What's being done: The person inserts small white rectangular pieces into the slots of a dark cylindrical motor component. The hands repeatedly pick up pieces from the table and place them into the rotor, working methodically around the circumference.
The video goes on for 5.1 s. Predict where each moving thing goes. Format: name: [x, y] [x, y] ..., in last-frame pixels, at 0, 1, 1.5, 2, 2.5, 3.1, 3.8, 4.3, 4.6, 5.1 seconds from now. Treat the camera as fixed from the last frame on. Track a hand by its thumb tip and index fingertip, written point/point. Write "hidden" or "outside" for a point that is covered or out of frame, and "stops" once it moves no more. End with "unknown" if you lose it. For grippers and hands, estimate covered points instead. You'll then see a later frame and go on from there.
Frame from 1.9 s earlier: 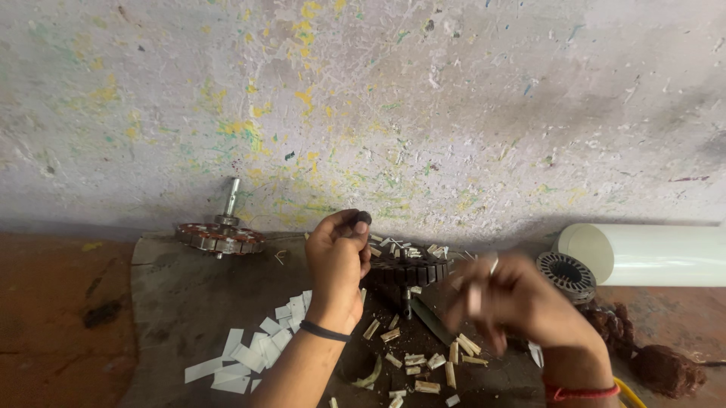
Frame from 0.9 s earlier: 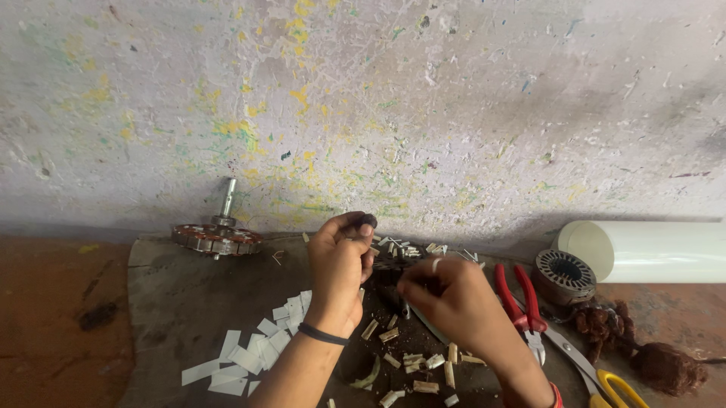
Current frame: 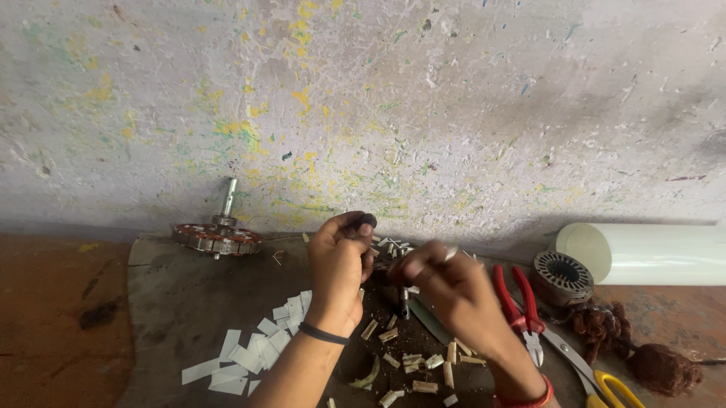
small dark ball of wound wire: [368, 221] [369, 222] [369, 221] [367, 221] [368, 221] [376, 222] [404, 229] [426, 250] [415, 244] [413, 243]
left hand: [370, 228]/[367, 218] [371, 231]/[369, 220] [371, 230]/[369, 219] [370, 229]/[367, 218] [371, 229]/[368, 218] [378, 234]/[376, 217] [406, 239]/[402, 217] [424, 259]/[425, 238] [413, 252]/[411, 231] [409, 251]/[408, 234]
right hand: [415, 268]/[404, 271] [413, 302]/[445, 316] [403, 298]/[401, 292] [432, 279]/[422, 284] [471, 240]/[458, 245] [463, 254]/[467, 286] [397, 279]/[390, 281] [435, 246]/[426, 246] [412, 290]/[407, 277] [412, 282]/[405, 269]

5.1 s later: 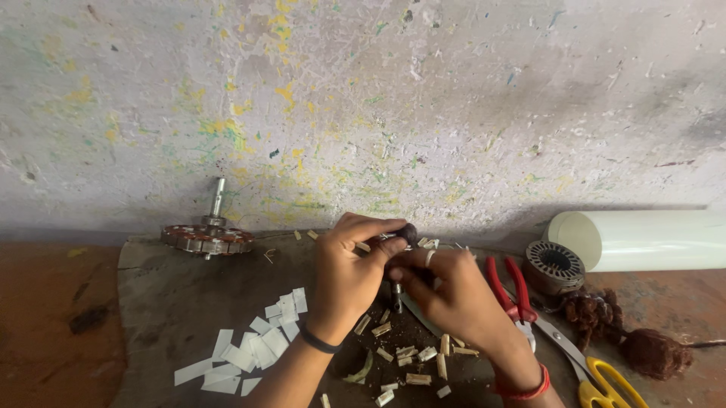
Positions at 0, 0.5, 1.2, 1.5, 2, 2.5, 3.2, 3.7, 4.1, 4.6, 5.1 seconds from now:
small dark ball of wound wire: [407, 235] [403, 239] [423, 248] [405, 231] [407, 235] [430, 260] [427, 248] [424, 256] [420, 241] [442, 273] [425, 237]
left hand: [404, 243]/[402, 225] [398, 243]/[402, 228] [418, 256]/[422, 237] [404, 238]/[401, 218] [404, 243]/[404, 223] [427, 269]/[430, 247] [424, 258]/[424, 240] [419, 263]/[420, 246] [414, 249]/[415, 228] [434, 280]/[440, 260] [415, 247]/[418, 224]
right hand: [407, 274]/[400, 261] [408, 275]/[406, 264] [442, 242]/[439, 234] [410, 271]/[403, 260] [411, 272]/[403, 261] [443, 234]/[441, 229] [446, 231]/[444, 229] [443, 251]/[438, 247] [417, 264]/[408, 257] [457, 246]/[452, 251] [449, 230]/[438, 241]

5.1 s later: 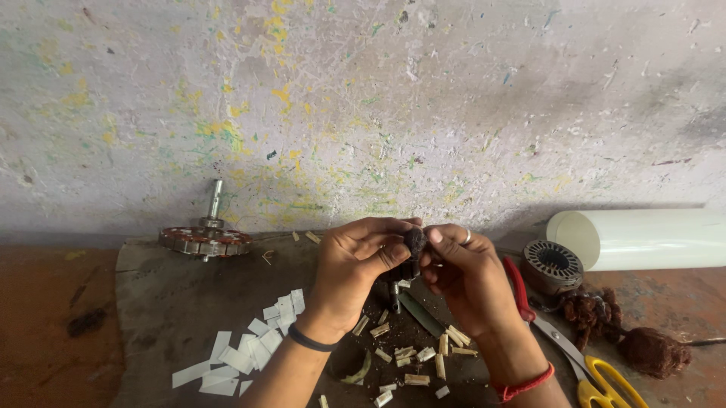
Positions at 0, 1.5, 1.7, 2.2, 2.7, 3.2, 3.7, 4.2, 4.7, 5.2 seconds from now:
small dark ball of wound wire: [414, 239] [397, 236] [421, 260] [422, 261] [408, 250] [395, 235] [398, 278] [403, 282] [398, 337] [383, 338]
left hand: [404, 249]/[407, 226] [392, 245]/[390, 226] [416, 270]/[418, 249] [415, 265]/[419, 248] [402, 255]/[407, 235] [391, 242]/[391, 225] [392, 283]/[401, 268] [390, 286]/[413, 274] [394, 340]/[407, 337] [378, 341]/[386, 338]
right hand: [438, 231]/[428, 243] [397, 281]/[397, 274] [438, 242]/[433, 240] [433, 239]/[429, 232] [416, 257]/[417, 254] [387, 280]/[393, 269] [407, 277]/[418, 266] [438, 233]/[444, 233] [422, 286]/[417, 271] [426, 329]/[409, 311]

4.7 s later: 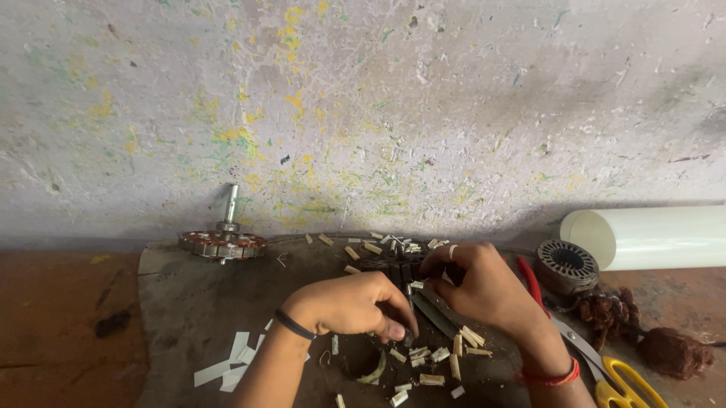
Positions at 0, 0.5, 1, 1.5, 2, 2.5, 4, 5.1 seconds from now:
small dark ball of wound wire: [407, 335] [393, 337] [417, 343] [409, 317] [415, 321] [398, 261] [397, 227] [394, 223]
left hand: [403, 339]/[416, 336] [388, 340]/[396, 337] [412, 342]/[420, 335] [402, 316]/[415, 310] [409, 321]/[419, 321] [387, 256]/[403, 266] [392, 237]/[400, 217] [397, 236]/[399, 214]
right hand: [430, 285]/[425, 271] [434, 328]/[418, 310] [424, 283]/[416, 257] [423, 284]/[412, 258] [409, 300]/[406, 286] [420, 277]/[412, 260] [425, 254]/[424, 251] [422, 282]/[421, 272]

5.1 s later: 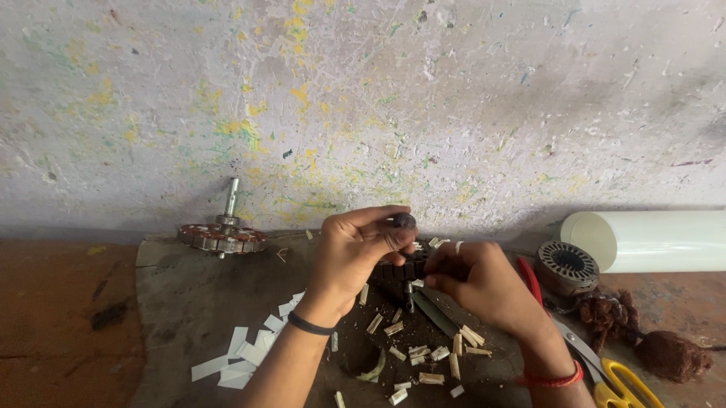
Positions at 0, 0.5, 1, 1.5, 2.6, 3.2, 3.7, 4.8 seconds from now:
small dark ball of wound wire: [404, 222] [399, 214] [394, 226] [368, 217] [311, 196] [324, 194] [328, 196] [335, 198]
left hand: [407, 236]/[408, 213] [401, 230]/[401, 199] [383, 236]/[399, 214] [356, 226]/[372, 205] [304, 195]/[306, 188] [322, 198]/[325, 193] [326, 198]/[329, 194] [333, 200]/[335, 197]
right hand: [429, 282]/[429, 272] [412, 293]/[408, 283] [406, 276]/[405, 264] [425, 247]/[424, 244] [424, 250]/[416, 241] [415, 277]/[408, 277] [439, 252]/[434, 256] [455, 230]/[446, 228]

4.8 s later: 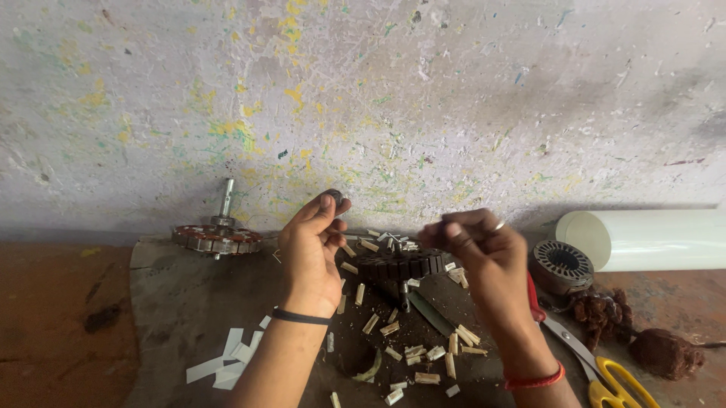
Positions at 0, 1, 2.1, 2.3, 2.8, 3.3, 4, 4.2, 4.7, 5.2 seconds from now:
small dark ball of wound wire: [332, 198] [293, 202] [296, 203] [301, 202] [303, 201] [309, 202] [312, 201] [314, 201] stops
left hand: [330, 200]/[332, 197] [294, 200]/[296, 194] [297, 199]/[299, 196] [302, 201]/[305, 197] [304, 200]/[308, 197] [310, 203]/[314, 198] [312, 200]/[315, 199] [314, 200]/[316, 198] [318, 205]/[320, 201] [319, 204]/[321, 200]
right hand: [451, 230]/[443, 228] [405, 305]/[400, 305] [408, 273]/[410, 250] [405, 257]/[406, 247] [437, 240]/[435, 251] [432, 243]/[430, 254] [428, 249]/[425, 260] [422, 267]/[423, 275] [413, 303]/[413, 294] [420, 247]/[411, 254]

